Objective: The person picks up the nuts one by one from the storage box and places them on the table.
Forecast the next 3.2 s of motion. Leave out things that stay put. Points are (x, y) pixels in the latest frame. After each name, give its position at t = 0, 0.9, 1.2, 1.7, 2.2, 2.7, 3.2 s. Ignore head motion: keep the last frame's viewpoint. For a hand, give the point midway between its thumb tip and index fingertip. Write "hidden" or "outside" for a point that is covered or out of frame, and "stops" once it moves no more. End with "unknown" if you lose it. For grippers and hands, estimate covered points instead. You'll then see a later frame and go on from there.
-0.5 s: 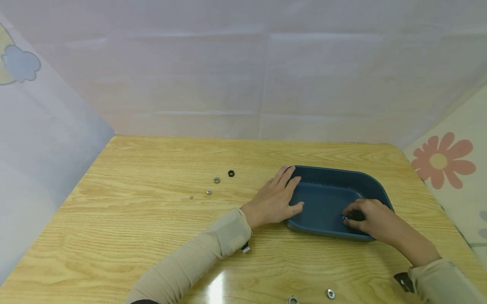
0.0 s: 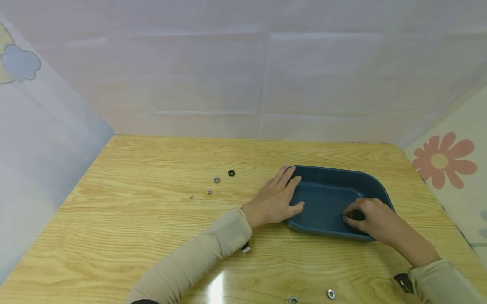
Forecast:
small silver nut: (345, 218) (346, 214) (346, 214) (349, 212) (355, 217) (361, 220) (365, 228)
right hand: (350, 222) (350, 219) (351, 218) (353, 217) (359, 221) (366, 226) (370, 235)

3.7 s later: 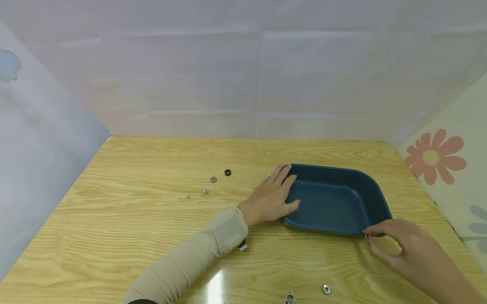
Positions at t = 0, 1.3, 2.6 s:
small silver nut: (368, 236) (369, 269) (362, 281)
right hand: (371, 243) (373, 277) (366, 287)

